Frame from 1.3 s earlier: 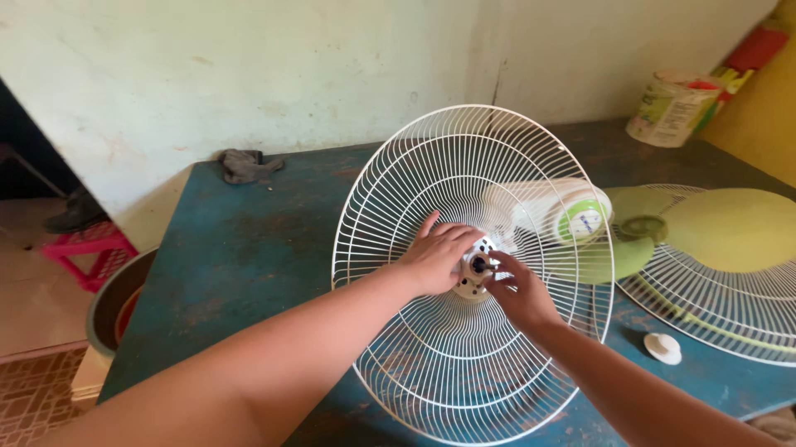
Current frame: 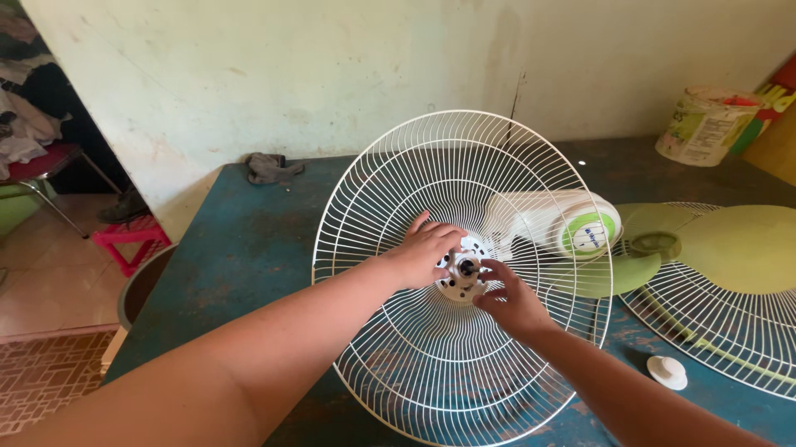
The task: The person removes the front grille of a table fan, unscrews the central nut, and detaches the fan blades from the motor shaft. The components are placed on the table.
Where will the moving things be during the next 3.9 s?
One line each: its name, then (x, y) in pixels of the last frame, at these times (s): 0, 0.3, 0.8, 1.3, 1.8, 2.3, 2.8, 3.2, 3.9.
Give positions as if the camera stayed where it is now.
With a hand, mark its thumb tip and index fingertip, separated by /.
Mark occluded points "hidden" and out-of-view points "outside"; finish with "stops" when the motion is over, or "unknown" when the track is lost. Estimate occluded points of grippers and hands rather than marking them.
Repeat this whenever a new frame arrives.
left hand: (446, 277)/(463, 241) (446, 281)/(453, 251) (444, 270)/(462, 257) (445, 275)/(464, 246) (447, 276)/(460, 254) (446, 275)/(469, 241) (445, 277)/(465, 242) (446, 275)/(458, 255) (449, 281)/(455, 258)
right hand: (473, 301)/(480, 263) (473, 300)/(481, 264) (447, 281)/(484, 262) (454, 283)/(481, 252) (456, 295)/(468, 244) (476, 288)/(454, 252) (458, 290)/(454, 255) (459, 275)/(487, 255) (451, 282)/(485, 256)

